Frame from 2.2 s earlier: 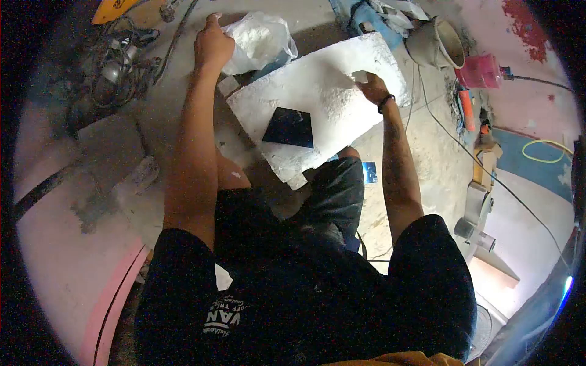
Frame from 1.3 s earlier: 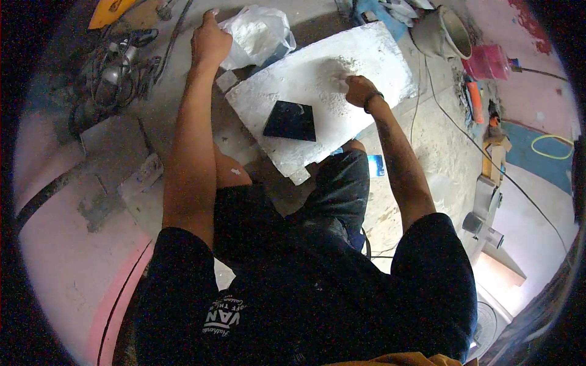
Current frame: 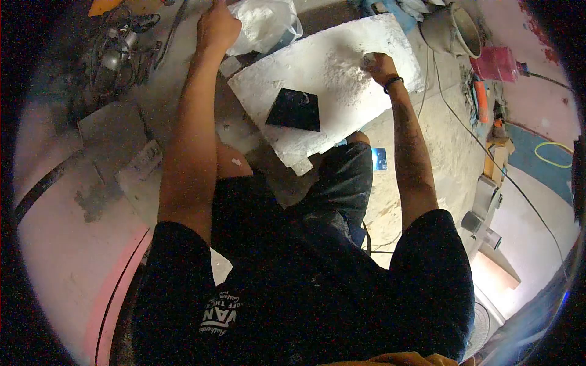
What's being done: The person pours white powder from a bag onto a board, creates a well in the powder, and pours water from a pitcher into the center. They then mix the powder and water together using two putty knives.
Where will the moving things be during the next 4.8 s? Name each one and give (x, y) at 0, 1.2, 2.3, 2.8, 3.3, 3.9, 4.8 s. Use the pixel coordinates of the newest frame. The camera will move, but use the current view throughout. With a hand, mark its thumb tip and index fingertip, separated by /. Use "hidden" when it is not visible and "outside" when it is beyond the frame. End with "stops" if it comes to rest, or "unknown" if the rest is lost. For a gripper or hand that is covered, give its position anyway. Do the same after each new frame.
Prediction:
small clear plastic cup: (367, 61) (372, 64) (371, 62) (367, 63) (358, 72) (370, 63) (419, 121)
left hand: (228, 17)/outside (229, 23)/outside (229, 17)/(222, 0) (233, 13)/outside (224, 15)/outside (221, 15)/outside (199, 71)/(187, 54)
right hand: (360, 65)/(364, 60) (370, 61)/(368, 65) (366, 58)/(369, 64) (367, 69)/(369, 65) (368, 83)/(359, 72) (364, 67)/(369, 63) (409, 126)/(410, 123)

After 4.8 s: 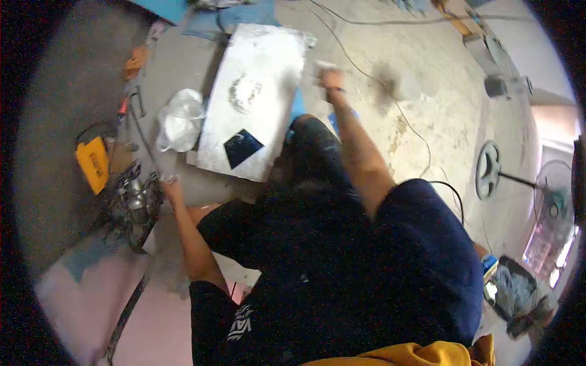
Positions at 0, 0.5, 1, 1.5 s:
translucent plastic pitcher: (409, 87) (407, 91) (403, 95) (370, 81)
left hand: (176, 176)/(164, 173) (193, 187)/(178, 179) (192, 161)/(173, 151) (178, 161)/(155, 144)
right hand: (319, 79)/(319, 76) (429, 104)/(422, 102) (425, 92)/(420, 93) (410, 67)/(401, 62)

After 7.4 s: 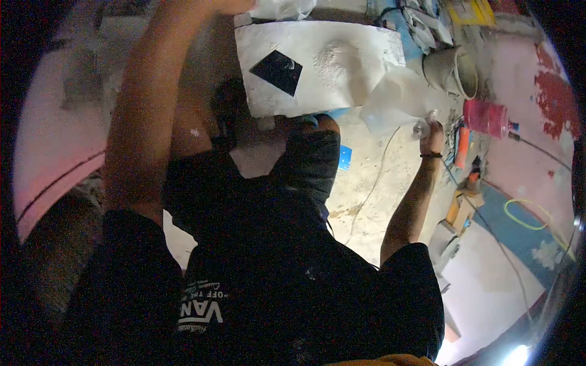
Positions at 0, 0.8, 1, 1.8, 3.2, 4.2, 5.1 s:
translucent plastic pitcher: (396, 101) (401, 201) (399, 201) (406, 194) (402, 198) (405, 192) (405, 192)
blue steel putty knife: (344, 157) (344, 157) (344, 157) (344, 157) (344, 157) (383, 143) (380, 85)
left hand: (261, 0)/outside (290, 55)/(302, 24) (308, 119)/(329, 91) (268, 82)/(282, 68) (284, 90)/(298, 80) (294, 77)/(311, 54) (281, 48)/(292, 31)
right hand: (428, 118)/(423, 116) (401, 217)/(396, 210) (398, 220)/(394, 214) (409, 214)/(406, 213) (390, 203)/(393, 209) (381, 143)/(384, 137) (380, 83)/(385, 74)

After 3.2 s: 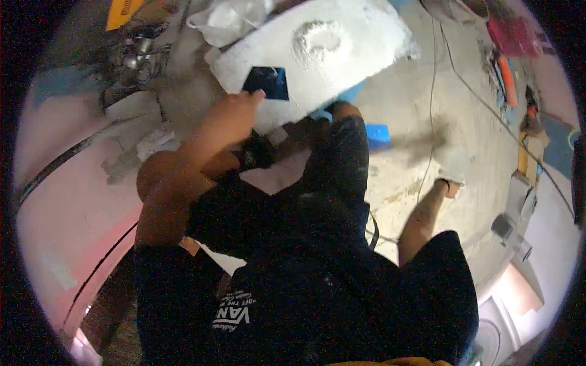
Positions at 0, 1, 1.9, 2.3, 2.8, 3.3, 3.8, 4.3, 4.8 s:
blue steel putty knife: (377, 137) (406, 108) (369, 48) (333, 0) (330, 17) (346, 23) (359, 41) (347, 43) (334, 79)
left hand: (248, 112)/(259, 94) (236, 103)/(242, 71) (211, 86)/(214, 64) (219, 89)/(218, 65) (214, 90)/(216, 65) (214, 91)/(215, 64) (213, 87)/(218, 63) (217, 92)/(218, 63) (207, 86)/(215, 62)
right hand: (445, 172)/(452, 178) (406, 109)/(408, 101) (370, 45)/(372, 32) (343, 3)/outside (353, 17)/(337, 10) (364, 27)/(351, 20) (363, 44)/(365, 37) (353, 46)/(362, 47) (343, 80)/(344, 72)

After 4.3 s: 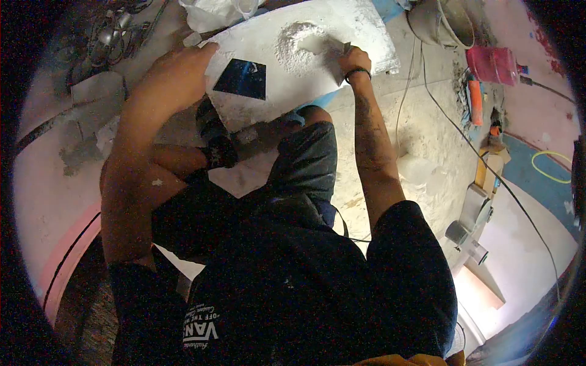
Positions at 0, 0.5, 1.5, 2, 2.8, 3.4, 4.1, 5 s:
blue steel putty knife: (337, 49) (319, 83) (351, 35) (339, 48) (338, 56) (333, 54) (328, 37) (352, 41)
left hand: (203, 80)/(210, 47) (195, 71)/(208, 45) (196, 81)/(204, 53) (200, 76)/(210, 41) (202, 75)/(214, 43) (192, 76)/(194, 57) (194, 69)/(205, 39) (200, 68)/(205, 49)
right hand: (341, 54)/(349, 55) (326, 85)/(328, 78) (364, 31)/(362, 27) (341, 46)/(345, 44) (341, 46)/(346, 46) (336, 39)/(342, 42) (331, 40)/(332, 35) (355, 37)/(357, 29)

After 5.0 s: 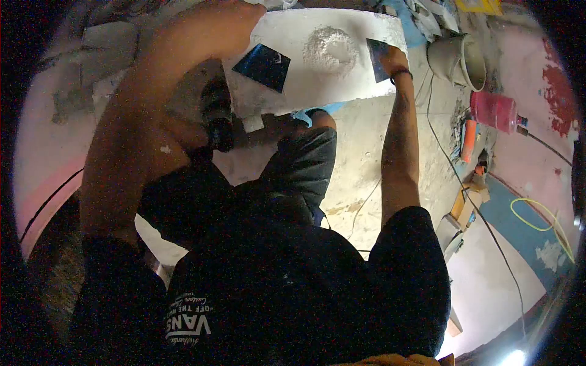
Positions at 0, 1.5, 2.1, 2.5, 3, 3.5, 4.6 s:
blue steel putty knife: (378, 59) (365, 38) (363, 38) (353, 39) (366, 38) (358, 41) (357, 41)
left hand: (253, 41)/(260, 24) (239, 29)/(245, 14) (241, 28)/(246, 11) (239, 31)/(242, 15) (244, 27)/(251, 13) (234, 28)/(238, 13) (235, 29)/(243, 14)
right hand: (382, 57)/(386, 50) (374, 46)/(375, 42) (371, 46)/(375, 43) (363, 46)/(364, 42) (373, 47)/(376, 42) (365, 51)/(371, 50) (364, 46)/(371, 51)

